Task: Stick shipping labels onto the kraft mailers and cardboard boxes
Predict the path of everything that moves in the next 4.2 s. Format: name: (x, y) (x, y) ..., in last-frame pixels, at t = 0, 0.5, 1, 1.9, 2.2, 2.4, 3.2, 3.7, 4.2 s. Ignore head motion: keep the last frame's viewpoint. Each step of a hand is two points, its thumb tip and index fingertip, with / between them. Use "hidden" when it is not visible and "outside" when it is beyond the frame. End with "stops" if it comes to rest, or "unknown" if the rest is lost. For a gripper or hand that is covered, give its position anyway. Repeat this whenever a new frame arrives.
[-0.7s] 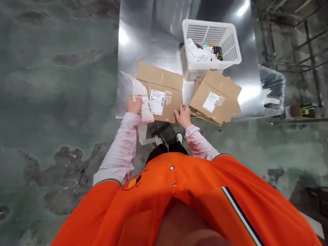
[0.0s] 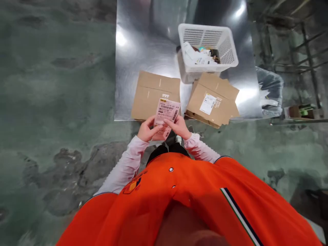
strip of shipping labels: (166, 118) (151, 124) (148, 138) (138, 98) (150, 109) (164, 119) (152, 125) (143, 117) (141, 101)
flat cardboard box: (156, 96) (156, 96) (156, 96) (164, 83) (196, 93) (216, 100) stops
white shipping label: hidden (152, 117) (156, 105) (161, 98) (192, 103) (213, 107) stops
left hand: (163, 124)/(161, 119) (149, 118)/(148, 123) (148, 140)/(149, 140) (141, 95)/(141, 98) (152, 110)/(150, 107) (164, 122)/(161, 119) (154, 124)/(154, 123) (139, 123)/(140, 128) (141, 99)/(141, 100)
right hand: (161, 123)/(160, 119) (146, 117)/(150, 116) (152, 97)/(158, 87) (176, 106)/(178, 103) unknown

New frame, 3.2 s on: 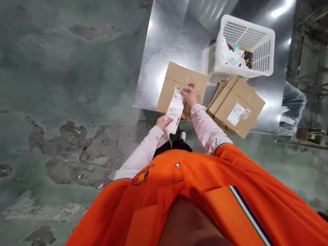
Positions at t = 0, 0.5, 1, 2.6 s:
strip of shipping labels: (172, 120) (165, 110) (167, 92) (167, 144)
flat cardboard box: (182, 90) (182, 90) hidden (239, 107)
white shipping label: (178, 98) (180, 99) hidden (235, 112)
left hand: (176, 120)/(173, 118) (161, 115)/(160, 121) (168, 91)/(167, 92) (162, 134)/(164, 145)
right hand: (181, 92)/(183, 90) (169, 123)/(166, 115) unknown

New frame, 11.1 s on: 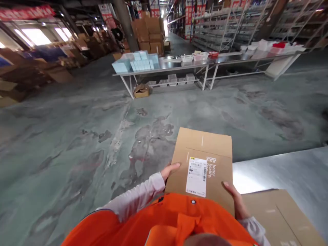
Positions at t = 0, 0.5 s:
stack of flat cardboard boxes: (202, 167) (226, 123)
left hand: (180, 164)/(183, 163) (215, 116)/(213, 119)
right hand: (221, 181)/(215, 180) (247, 134)/(241, 134)

